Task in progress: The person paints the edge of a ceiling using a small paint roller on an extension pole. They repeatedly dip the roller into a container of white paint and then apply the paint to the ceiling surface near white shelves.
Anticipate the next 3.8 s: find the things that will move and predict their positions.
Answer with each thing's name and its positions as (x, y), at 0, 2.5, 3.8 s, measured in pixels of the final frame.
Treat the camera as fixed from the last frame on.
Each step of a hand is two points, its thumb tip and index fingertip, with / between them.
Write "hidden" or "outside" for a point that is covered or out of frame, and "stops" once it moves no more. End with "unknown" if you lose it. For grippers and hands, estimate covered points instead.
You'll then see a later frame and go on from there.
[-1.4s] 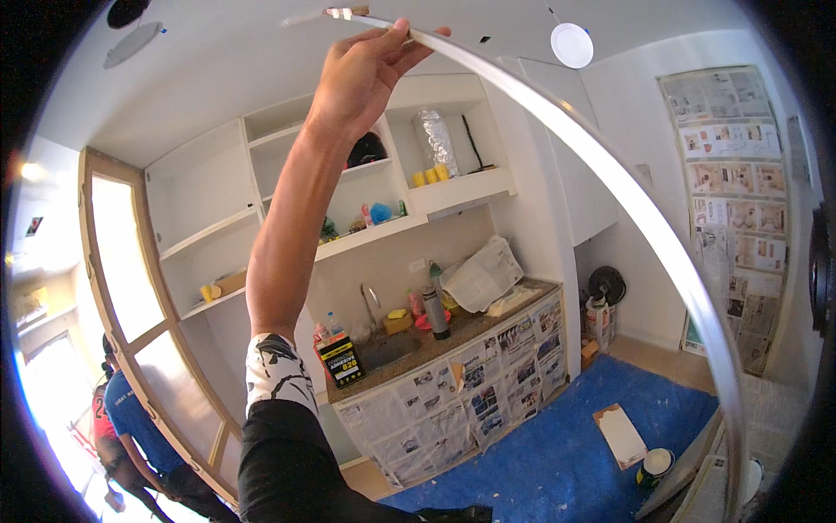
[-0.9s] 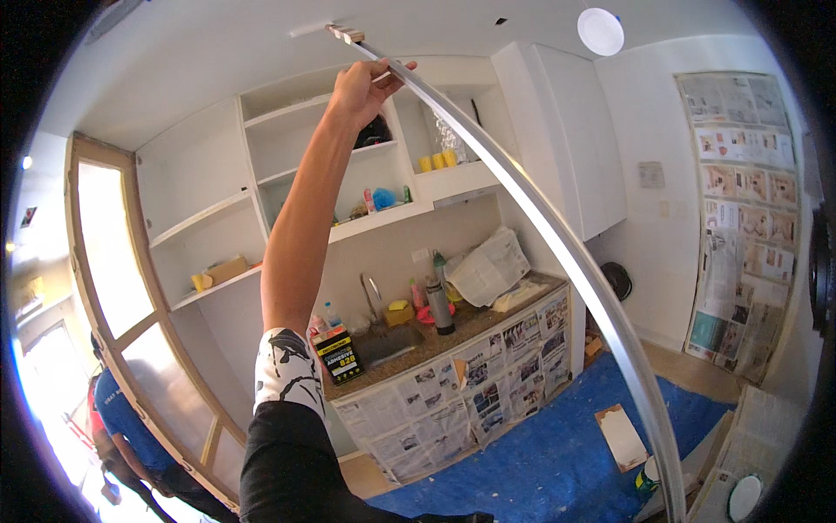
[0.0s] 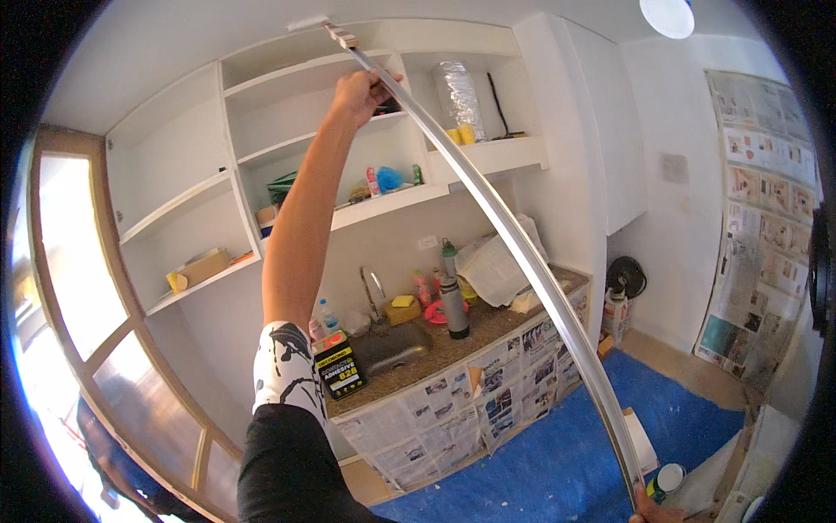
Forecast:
paint roller on aluminum extension pole: (502, 218) hidden (357, 258)
left hand: (374, 70)/(384, 71) outside (297, 105)/(307, 103)

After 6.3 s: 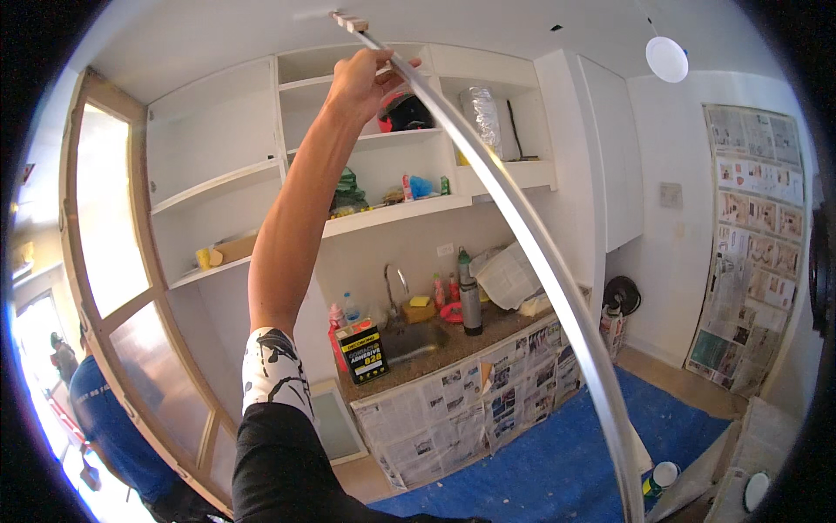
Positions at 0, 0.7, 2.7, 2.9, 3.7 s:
paint roller on aluminum extension pole: (511, 203) (431, 215) (756, 146) (693, 159) (435, 208)
left hand: (387, 52)/(392, 52) (362, 96)/(365, 95) unknown
right hand: outside (540, 483)/(538, 487) unknown

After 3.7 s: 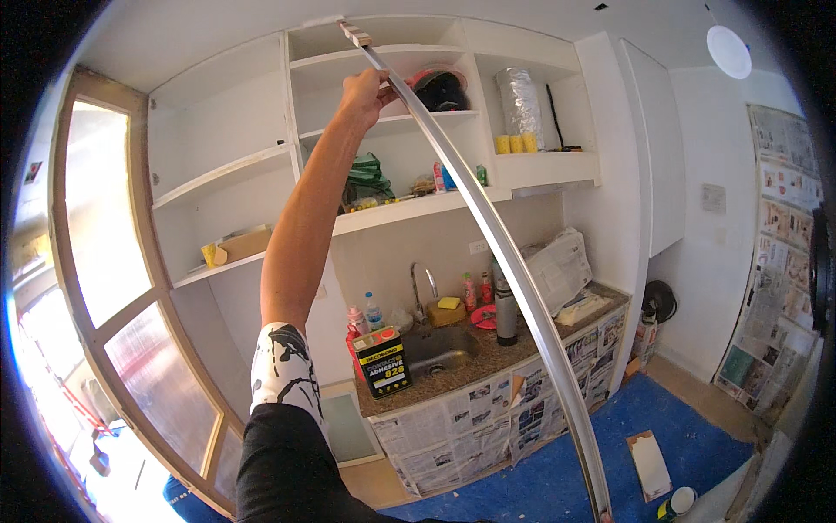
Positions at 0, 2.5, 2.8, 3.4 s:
paint roller on aluminum extension pole: (490, 222) (756, 207) (656, 208) (545, 215)
left hand: (385, 71)/(391, 73) outside (466, 25)/(475, 29) (430, 74)/(436, 75)

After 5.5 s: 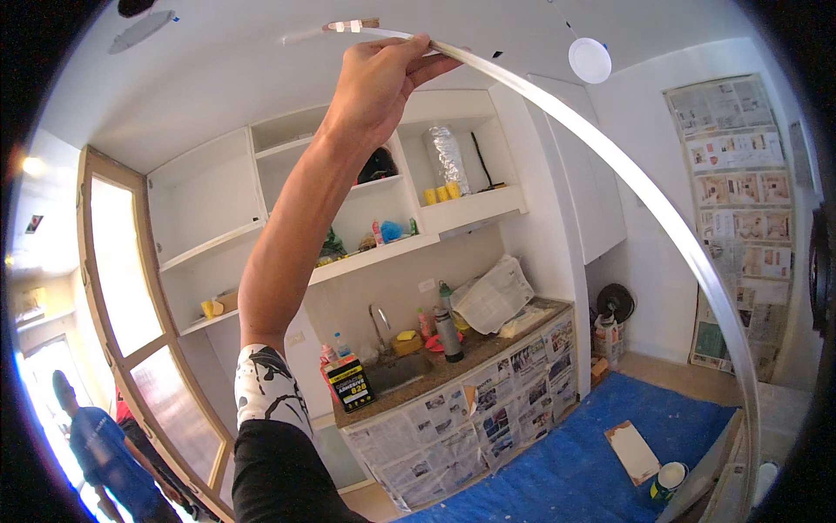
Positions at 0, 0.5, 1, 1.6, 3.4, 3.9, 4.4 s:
paint roller on aluminum extension pole: (617, 161) (620, 162) (481, 227) (423, 247) (647, 153) (654, 161) (537, 217)
left hand: (422, 32)/(440, 38) (425, 33)/(446, 45) (382, 122)/(389, 124) (362, 161)/(366, 162) (503, 39)/(515, 45) (515, 39)/(525, 48) (426, 118)/(434, 120)

